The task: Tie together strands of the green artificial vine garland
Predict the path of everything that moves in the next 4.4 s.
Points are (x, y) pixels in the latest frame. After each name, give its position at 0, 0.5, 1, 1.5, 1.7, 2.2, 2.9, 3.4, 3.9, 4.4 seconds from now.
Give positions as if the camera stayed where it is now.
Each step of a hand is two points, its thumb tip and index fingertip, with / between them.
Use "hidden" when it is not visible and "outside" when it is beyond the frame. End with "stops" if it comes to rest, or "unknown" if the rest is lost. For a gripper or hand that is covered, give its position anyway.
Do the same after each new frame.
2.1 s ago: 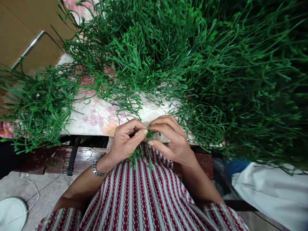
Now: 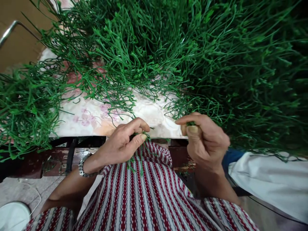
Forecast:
bunch of green artificial vine strands: (142, 141) (147, 141) (149, 151) (150, 147) (150, 141) (150, 139) (147, 140) (150, 141) (149, 142) (141, 144)
left hand: (147, 134)/(150, 132) (147, 138)/(148, 133) (148, 149)/(143, 157) (146, 143)/(145, 148) (148, 138)/(148, 142) (148, 135)/(152, 135) (146, 131)/(150, 130) (150, 135)/(153, 131) (148, 134)/(150, 135) (138, 127)/(138, 126)
right hand: (186, 126)/(174, 126) (150, 138)/(149, 134) (150, 152)/(151, 149) (164, 139)/(159, 143) (157, 137)/(153, 139) (158, 137)/(155, 136) (148, 140)/(149, 134) (151, 138)/(151, 134) (153, 143)/(150, 146) (231, 137)/(223, 134)

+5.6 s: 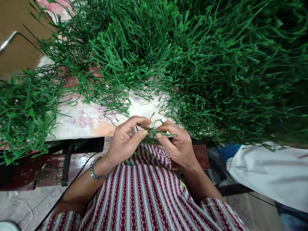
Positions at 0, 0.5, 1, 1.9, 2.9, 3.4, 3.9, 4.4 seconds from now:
bunch of green artificial vine strands: (151, 133) (148, 135) (147, 137) (147, 142) (143, 159) (141, 166) (141, 145) (143, 142)
left hand: (148, 130)/(151, 120) (144, 135)/(145, 137) (144, 139)/(148, 138) (143, 146)/(140, 152) (143, 160)/(136, 166) (142, 168)/(133, 175) (142, 141)/(139, 146) (139, 144)/(139, 149)
right hand: (158, 134)/(157, 133) (149, 140)/(149, 133) (147, 143)/(149, 140) (146, 150)/(146, 147) (146, 161)/(151, 160) (145, 167)/(154, 168) (138, 152)/(141, 136) (141, 146)/(139, 142)

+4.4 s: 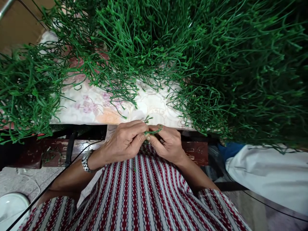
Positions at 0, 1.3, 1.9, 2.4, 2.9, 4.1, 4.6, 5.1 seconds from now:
bunch of green artificial vine strands: (150, 132) (149, 157) (146, 129) (140, 128) (140, 132) (150, 166) (115, 144) (135, 125)
left hand: (146, 134)/(146, 140) (141, 158)/(130, 161) (149, 127)/(147, 132) (142, 120)/(141, 125) (143, 124)/(137, 128) (147, 176)/(133, 171) (126, 155)/(116, 164) (142, 110)/(135, 117)
right hand: (147, 137)/(146, 132) (151, 156)/(156, 161) (145, 136)/(148, 130) (144, 136)/(145, 141) (144, 142)/(144, 148) (157, 168)/(164, 175) (193, 143)/(192, 149) (208, 109)/(218, 89)

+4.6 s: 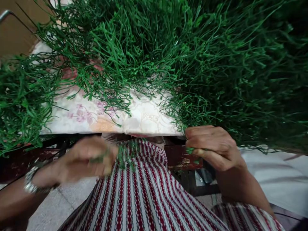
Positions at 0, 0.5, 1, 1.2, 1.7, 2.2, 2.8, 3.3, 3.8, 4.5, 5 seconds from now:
bunch of green artificial vine strands: (108, 157) (128, 136) (135, 131) (134, 135) (130, 130) (150, 140) (151, 140) (152, 136) (151, 135) (148, 153) (150, 165)
left hand: (119, 167)/(109, 177) (134, 122)/(128, 129) (145, 131)/(144, 138) (138, 127)/(138, 133) (143, 110)/(138, 120) (139, 118)/(140, 99) (137, 139)/(145, 143) (143, 136)/(142, 139) (141, 138)/(139, 142) (137, 152)/(128, 153) (134, 165)/(128, 165)
right hand: (182, 150)/(182, 157) (195, 117)/(202, 99) (141, 138)/(133, 120) (144, 140)/(139, 135) (152, 140)/(152, 133) (152, 139)/(153, 141) (142, 142)/(148, 138) (148, 137)/(147, 134) (148, 135)/(148, 135) (146, 153)/(149, 154) (150, 165)/(155, 165)

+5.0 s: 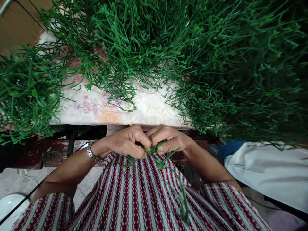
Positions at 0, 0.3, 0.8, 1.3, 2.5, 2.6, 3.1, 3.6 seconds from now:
bunch of green artificial vine strands: (156, 154) (155, 150) (156, 133) (152, 133) (154, 161) (154, 164) (151, 129) (150, 126)
left hand: (141, 154)/(134, 153) (144, 150)/(137, 151) (146, 135)/(146, 136) (138, 136)/(144, 137) (146, 155)/(139, 163) (149, 162)/(141, 170) (144, 125)/(149, 127) (145, 124)/(140, 129)
right hand: (156, 153)/(161, 155) (159, 145)/(158, 148) (156, 132)/(154, 132) (154, 134)/(156, 136) (154, 157)/(163, 159) (155, 161)/(159, 164) (156, 132)/(154, 129) (151, 131)/(152, 130)

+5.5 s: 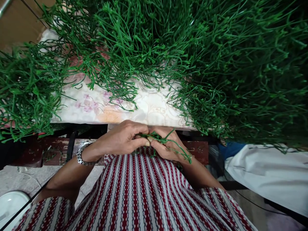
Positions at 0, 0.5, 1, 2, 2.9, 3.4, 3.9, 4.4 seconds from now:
bunch of green artificial vine strands: (157, 140) (159, 149) (156, 159) (157, 137) (153, 126) (149, 124) (149, 138) (143, 131)
left hand: (147, 139)/(142, 141) (151, 147)/(147, 151) (147, 156)/(142, 159) (149, 137)/(146, 140) (141, 119)/(136, 126) (148, 124)/(143, 123) (145, 129)/(146, 131) (141, 124)/(138, 134)
right hand: (148, 140)/(152, 142) (151, 145)/(156, 148) (151, 158)/(158, 157) (148, 143)/(152, 144) (174, 127)/(171, 126) (150, 129)/(150, 128) (154, 124)/(154, 128) (162, 115)/(160, 125)

